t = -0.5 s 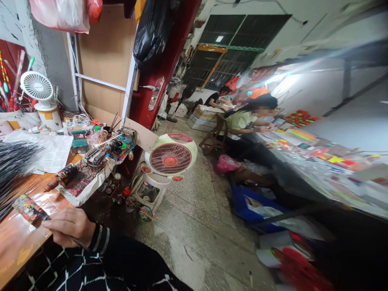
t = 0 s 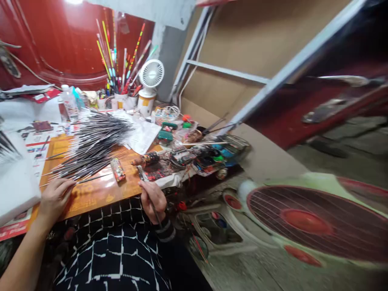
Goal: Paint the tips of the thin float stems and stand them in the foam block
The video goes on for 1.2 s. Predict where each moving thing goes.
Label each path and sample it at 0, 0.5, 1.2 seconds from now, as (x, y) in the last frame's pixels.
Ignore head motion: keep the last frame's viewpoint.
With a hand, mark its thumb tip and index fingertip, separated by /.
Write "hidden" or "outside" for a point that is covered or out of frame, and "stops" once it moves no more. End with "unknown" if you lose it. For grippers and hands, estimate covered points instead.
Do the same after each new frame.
thin paintbrush: (149, 195) (128, 183) (126, 178)
right hand: (144, 190)/(140, 183) (127, 182)/(123, 172) (124, 180)/(124, 167)

